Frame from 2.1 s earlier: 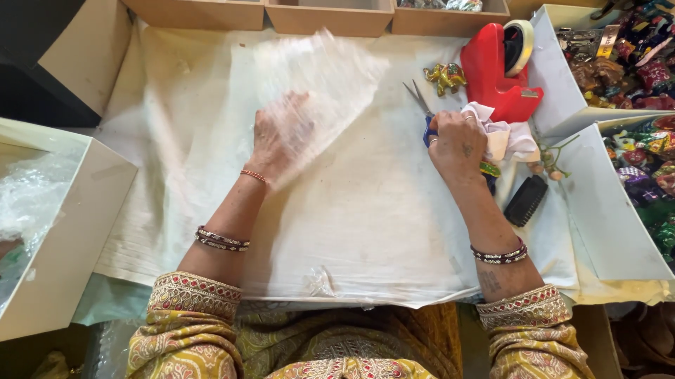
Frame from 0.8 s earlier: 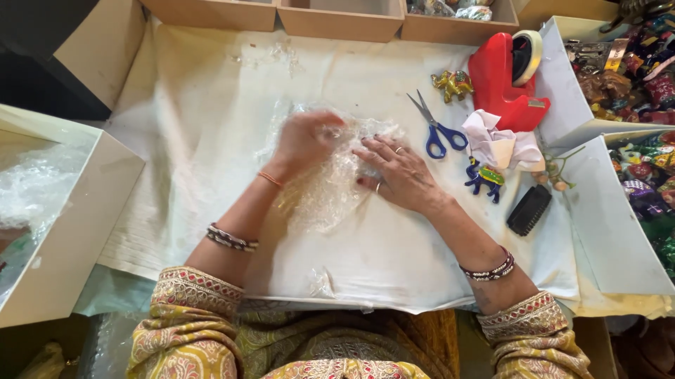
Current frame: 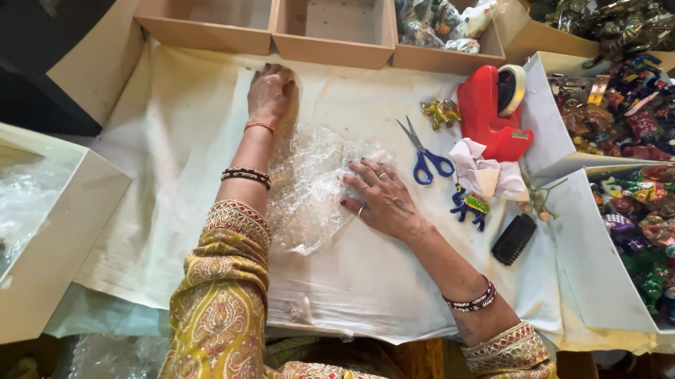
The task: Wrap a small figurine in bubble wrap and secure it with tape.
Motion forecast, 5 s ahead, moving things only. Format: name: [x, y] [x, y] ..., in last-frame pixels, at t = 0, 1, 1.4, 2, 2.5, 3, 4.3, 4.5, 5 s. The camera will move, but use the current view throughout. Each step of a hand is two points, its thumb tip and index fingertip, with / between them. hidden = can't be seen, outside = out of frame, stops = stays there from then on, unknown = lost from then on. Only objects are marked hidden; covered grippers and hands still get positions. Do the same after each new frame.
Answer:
clear bubble wrap sheet: [322, 184] [328, 170] [323, 173] [331, 182] [343, 141] [350, 149] [345, 153] [345, 154] [342, 160]
crumpled clear plastic scrap: [264, 67] [43, 99] hidden hidden hidden hidden hidden hidden hidden
left hand: [293, 85]/[288, 73] [67, 82]/[64, 72] [53, 72]/[8, 47] [335, 169]/[339, 153] [313, 142]/[302, 116] [352, 188]/[349, 143] [323, 152]/[319, 130] [324, 152]/[321, 128] [354, 204]/[357, 156]
right hand: [344, 202]/[345, 177] [368, 190]/[368, 165] [363, 191]/[362, 165] [367, 192]/[364, 171] [414, 162]/[418, 151] [433, 151]/[432, 140] [384, 181]/[385, 172] [385, 181]/[385, 172] [385, 188]/[383, 173]

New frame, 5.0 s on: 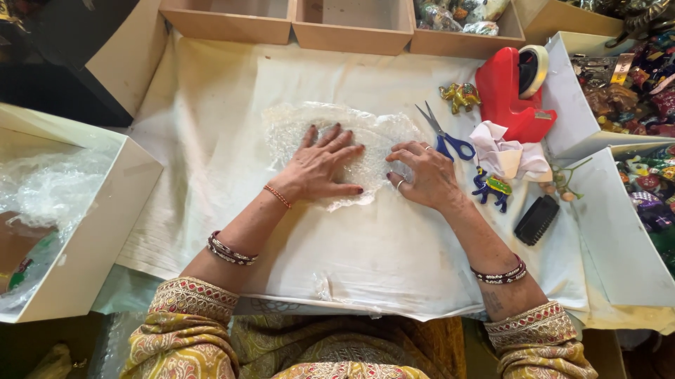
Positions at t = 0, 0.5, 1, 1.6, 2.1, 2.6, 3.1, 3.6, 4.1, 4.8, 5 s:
clear bubble wrap sheet: [348, 151] [353, 149] [344, 163] [343, 184] [361, 188] [361, 199] [362, 201] [370, 180] [367, 143] [368, 147] [357, 149]
blue-handled scissors: [440, 134] [440, 134] [440, 134] [440, 134] [440, 134] [440, 134] [440, 134] [443, 133] [443, 135] [435, 110] [395, 134]
left hand: [363, 193]/[363, 146] [348, 190]/[347, 138] [360, 193]/[368, 185] [327, 137]/[328, 127] [352, 149]/[352, 145] [365, 163]/[359, 150] [374, 161]/[372, 150] [354, 146]/[354, 134] [330, 129]/[334, 111] [332, 130]/[336, 112] [334, 132]/[339, 114]
right hand: [392, 175]/[390, 161] [423, 141]/[429, 144] [387, 171]/[391, 159] [372, 196]/[373, 165] [392, 157]/[399, 129] [400, 154]/[401, 152] [384, 169]/[386, 163] [437, 147]/[447, 141] [443, 156]/[455, 135] [434, 140]/[431, 118] [407, 163]/[397, 142]

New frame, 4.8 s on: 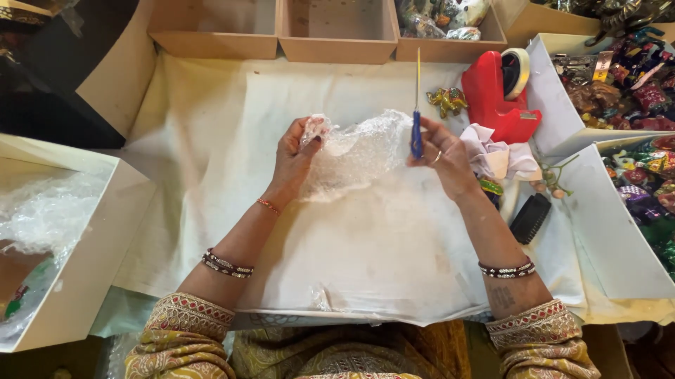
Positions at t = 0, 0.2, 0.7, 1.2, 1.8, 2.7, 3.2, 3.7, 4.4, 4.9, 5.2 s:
clear bubble wrap sheet: [356, 153] [345, 156] [347, 156] [343, 153] [350, 156] [344, 161] [341, 146] [345, 153] [362, 174] [369, 164] [345, 165]
blue-handled scissors: [417, 114] [379, 140] [353, 158] [371, 154] [358, 168] [363, 165] [411, 128] [425, 136] [413, 139] stops
small bubble wrap offcut: hidden hidden hidden hidden hidden [288, 136] [288, 136] [288, 136] [288, 136] [288, 136] [249, 125]
left hand: [319, 138]/[322, 120] [322, 140]/[325, 123] [330, 144]/[331, 127] [320, 136]/[322, 128] [335, 153]/[332, 140] [339, 164]/[335, 144] [317, 136]/[314, 129] [335, 145]/[335, 139] [357, 169]/[362, 167] [326, 143]/[319, 131] [276, 137]/[282, 127]
right hand: [420, 142]/[416, 121] [395, 167]/[385, 146] [370, 190]/[370, 156] [370, 181]/[374, 154] [359, 201]/[365, 167] [376, 187]/[371, 158] [410, 155]/[435, 128] [428, 157]/[433, 147] [377, 169]/[394, 127] [414, 145]/[423, 131] [403, 153]/[409, 135]

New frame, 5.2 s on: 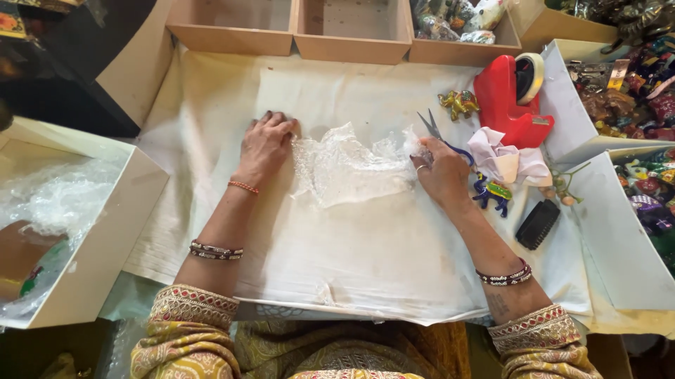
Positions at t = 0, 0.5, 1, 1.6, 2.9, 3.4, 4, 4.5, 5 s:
clear bubble wrap sheet: [356, 166] [359, 152] [355, 152] [373, 157] [365, 150] [351, 163] [353, 162] [351, 167] [340, 172]
small bubble wrap offcut: [274, 123] [205, 100] hidden hidden hidden hidden hidden hidden hidden
left hand: [289, 136]/[295, 126] [209, 84]/[221, 79] [86, 120]/[60, 81] [339, 153]/[332, 138] [381, 202]/[368, 203] [378, 188]/[375, 185] [343, 156]/[339, 152] [327, 142]/[313, 129] [317, 130]/[304, 114]
right hand: [415, 158]/[422, 140] [413, 157]/[417, 142] [414, 159]/[418, 143] [411, 152]/[420, 142] [389, 173]/[391, 157] [358, 221]/[357, 210] [356, 228]/[353, 194] [367, 204]/[369, 194] [365, 207]/[367, 193]

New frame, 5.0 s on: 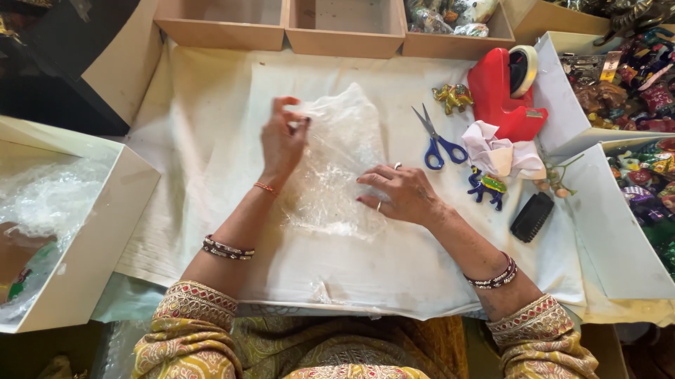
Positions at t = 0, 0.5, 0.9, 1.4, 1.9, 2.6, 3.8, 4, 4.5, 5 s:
clear bubble wrap sheet: [335, 163] [328, 144] [350, 159] [358, 171] [365, 166] [341, 150] [342, 148] [335, 148] [333, 145] [334, 150]
left hand: [312, 121]/[298, 105] [343, 146]/[337, 118] [374, 189]/[375, 147] [367, 201]/[385, 146] [379, 201]/[369, 138] [356, 175]/[337, 129] [358, 175]/[356, 139] [341, 154]/[329, 121] [349, 153]/[341, 125] [331, 131]/[339, 132]
right hand: [361, 197]/[363, 184] [374, 177]/[378, 173] [412, 160]/[401, 138] [395, 159]/[390, 142] [410, 147]/[415, 126] [365, 195]/[354, 163] [373, 180]/[375, 175] [371, 198]/[366, 164] [369, 201]/[368, 161] [366, 206]/[363, 190]

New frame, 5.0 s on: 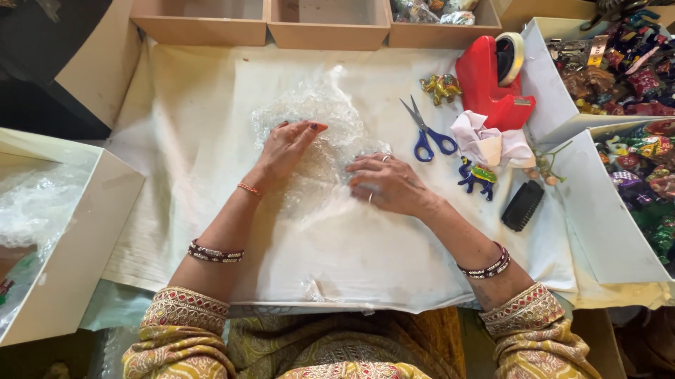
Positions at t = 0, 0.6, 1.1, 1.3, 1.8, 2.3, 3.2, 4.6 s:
clear bubble wrap sheet: [319, 147] [340, 127] [341, 131] [341, 132] [342, 131] [339, 129] [338, 132] [344, 143]
left hand: [315, 127]/[324, 128] [328, 138]/[328, 147] [326, 131]/[323, 152] [324, 131]/[323, 154] [334, 148]/[324, 155] [333, 146]/[326, 152] [335, 152]/[327, 161] [318, 141]/[336, 153]
right hand: [353, 203]/[350, 186] [409, 125]/[384, 146] [394, 133]/[390, 142] [397, 129]/[390, 143] [396, 133]/[385, 145] [382, 144]/[381, 149] [377, 149]/[373, 156] [401, 172]/[403, 176]

